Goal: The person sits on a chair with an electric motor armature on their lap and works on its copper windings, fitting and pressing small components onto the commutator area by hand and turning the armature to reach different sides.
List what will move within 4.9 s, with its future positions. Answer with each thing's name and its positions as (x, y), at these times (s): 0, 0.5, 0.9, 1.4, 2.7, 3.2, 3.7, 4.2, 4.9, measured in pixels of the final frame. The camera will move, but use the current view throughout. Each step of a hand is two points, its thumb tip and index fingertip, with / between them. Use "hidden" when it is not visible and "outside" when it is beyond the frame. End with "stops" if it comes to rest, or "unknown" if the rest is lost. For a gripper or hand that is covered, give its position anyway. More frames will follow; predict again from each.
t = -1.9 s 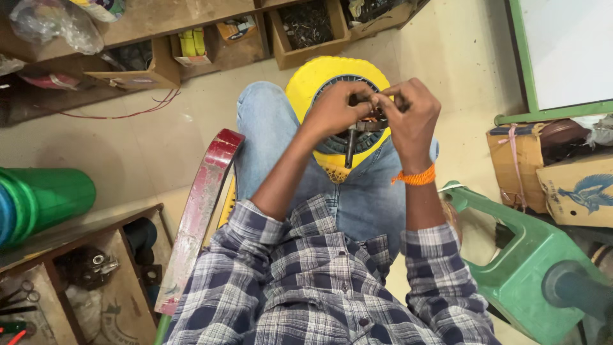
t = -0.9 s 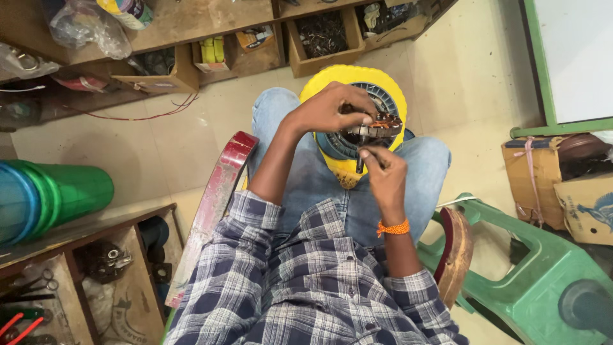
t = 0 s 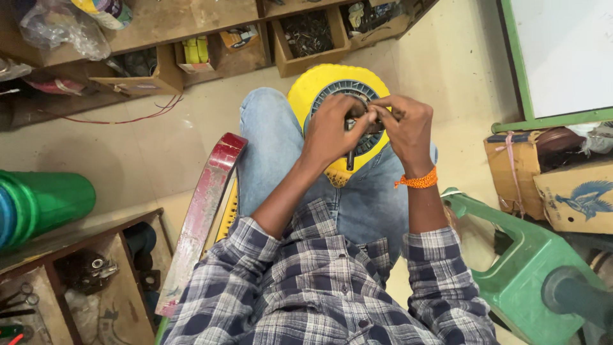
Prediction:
small thin dark winding tool: (386, 110) (387, 105) (390, 116) (372, 156) (380, 134) (381, 157) (401, 121) (393, 109) (396, 165)
left hand: (373, 121)/(362, 111) (374, 123)/(374, 111) (361, 119)/(366, 113) (356, 127)/(359, 115) (354, 123)/(361, 115) (364, 143)/(369, 119) (371, 144)/(380, 117) (373, 117)/(378, 109) (373, 146)/(359, 123)
right hand: (374, 106)/(375, 102) (373, 100)/(381, 104) (376, 114)/(380, 114) (362, 153)/(358, 152) (368, 133)/(372, 131) (371, 151)/(369, 148) (385, 115)/(387, 113) (376, 106)/(384, 104) (385, 157)/(382, 156)

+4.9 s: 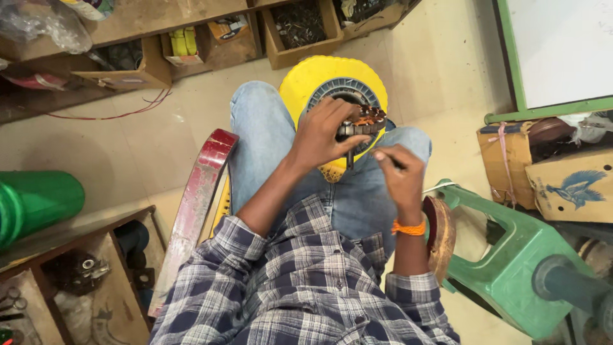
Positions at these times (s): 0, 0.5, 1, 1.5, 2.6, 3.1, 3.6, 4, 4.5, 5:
small thin dark winding tool: (391, 159) (387, 110) (389, 99) (347, 153) (384, 126) (380, 100) (351, 145) (369, 164) (379, 111) (369, 126)
left hand: (368, 140)/(354, 117) (367, 136)/(355, 114) (367, 108)/(371, 100) (341, 121)/(346, 114) (357, 139)/(361, 113) (363, 111)/(365, 97) (343, 116)/(349, 112) (358, 142)/(355, 114) (364, 133)/(355, 110) (349, 115)/(355, 108)
right hand: (380, 151)/(377, 150) (370, 103)/(371, 100) (372, 95)/(380, 92) (337, 146)/(335, 147) (371, 122)/(374, 118) (360, 93)/(370, 90) (345, 141)/(346, 148) (357, 157)/(355, 156) (367, 106)/(369, 104) (360, 123)/(364, 123)

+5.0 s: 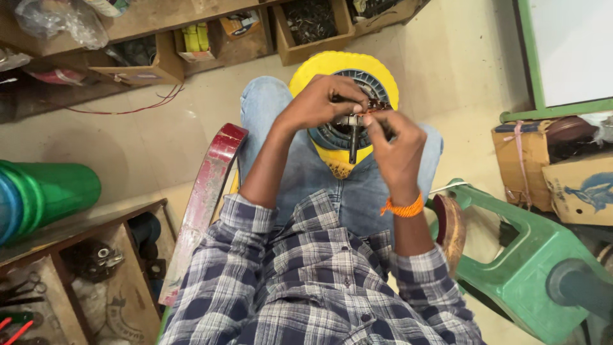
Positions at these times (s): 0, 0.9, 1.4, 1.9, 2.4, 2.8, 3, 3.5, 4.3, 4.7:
small thin dark winding tool: (378, 122) (405, 123) (394, 94) (380, 126) (361, 136) (364, 149) (360, 143) (362, 133) (410, 142) (400, 104)
left hand: (358, 111)/(365, 104) (376, 131)/(375, 106) (376, 104)/(374, 96) (359, 110)/(367, 101) (358, 110)/(364, 103) (358, 132)/(366, 105) (361, 126)/(368, 103) (367, 120)/(375, 97) (360, 133)/(365, 113) (364, 134)/(367, 109)
right hand: (369, 119)/(373, 119) (388, 117)/(390, 114) (374, 90)/(384, 88) (373, 121)/(378, 121) (358, 136)/(360, 136) (356, 142)/(354, 138) (353, 135)/(351, 133) (355, 123)/(355, 116) (396, 133)/(395, 135) (385, 95)/(386, 93)

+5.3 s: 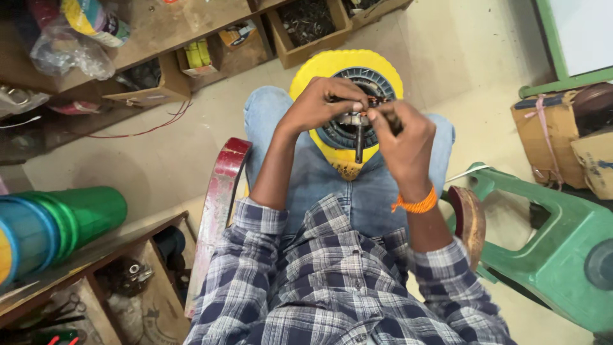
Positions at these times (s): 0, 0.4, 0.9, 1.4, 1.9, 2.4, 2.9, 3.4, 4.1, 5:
small thin dark winding tool: (387, 116) (375, 144) (401, 109) (396, 90) (375, 143) (415, 126) (399, 87) (384, 130) (403, 147) (403, 92)
left hand: (359, 108)/(365, 102) (360, 115)/(367, 100) (372, 130)/(373, 103) (376, 99)/(379, 92) (359, 110)/(366, 100) (374, 130)/(375, 103) (376, 97)/(375, 84) (358, 104)/(364, 96) (375, 131)/(379, 103) (381, 96)/(384, 90)
right hand: (373, 113)/(380, 114) (365, 139)/(366, 142) (387, 105)/(390, 102) (378, 88)/(386, 83) (364, 140)/(364, 143) (397, 121)/(402, 119) (377, 85)/(388, 82) (374, 125)/(376, 123) (390, 140)/(388, 134) (385, 87)/(392, 85)

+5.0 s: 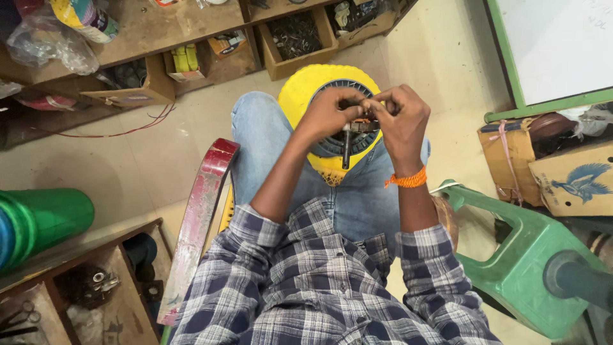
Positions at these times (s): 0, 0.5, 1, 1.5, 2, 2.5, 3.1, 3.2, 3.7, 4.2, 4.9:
small thin dark winding tool: (385, 104) (354, 148) (402, 139) (383, 98) (356, 144) (400, 158) (381, 99) (381, 97) (355, 142) (409, 145) (381, 99)
left hand: (365, 108)/(367, 103) (346, 118)/(354, 110) (359, 138)/(358, 112) (363, 110)/(362, 100) (345, 114)/(353, 108) (359, 139)/(359, 113) (364, 119)/(357, 101) (366, 110)/(363, 97) (346, 115)/(352, 109) (362, 139)/(363, 113) (365, 109)/(370, 99)
right hand: (369, 99)/(376, 98) (349, 144)/(346, 147) (388, 135)/(387, 130) (366, 97)/(372, 94) (348, 143)/(352, 145) (385, 155)/(383, 152) (364, 99)/(373, 97) (363, 96)/(375, 96) (350, 141)/(351, 142) (394, 138)/(394, 134) (365, 96)/(374, 96)

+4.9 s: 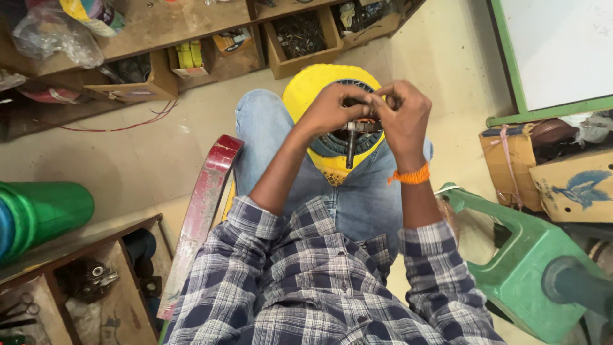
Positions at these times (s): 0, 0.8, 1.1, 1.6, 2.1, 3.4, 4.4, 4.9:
small thin dark winding tool: (386, 100) (400, 155) (393, 115) (383, 104) (356, 150) (383, 117) (366, 168) (369, 171)
left hand: (370, 109)/(374, 100) (363, 139)/(361, 113) (365, 136)/(362, 111) (366, 110)/(369, 105) (349, 118)/(355, 110) (356, 113)/(361, 109) (364, 142)/(368, 114) (358, 130)/(365, 120)
right hand: (370, 97)/(378, 97) (386, 148)/(386, 146) (378, 111)/(379, 108) (365, 98)/(376, 99) (348, 146)/(346, 150) (368, 111)/(376, 113) (354, 162)/(351, 162) (359, 163)/(351, 163)

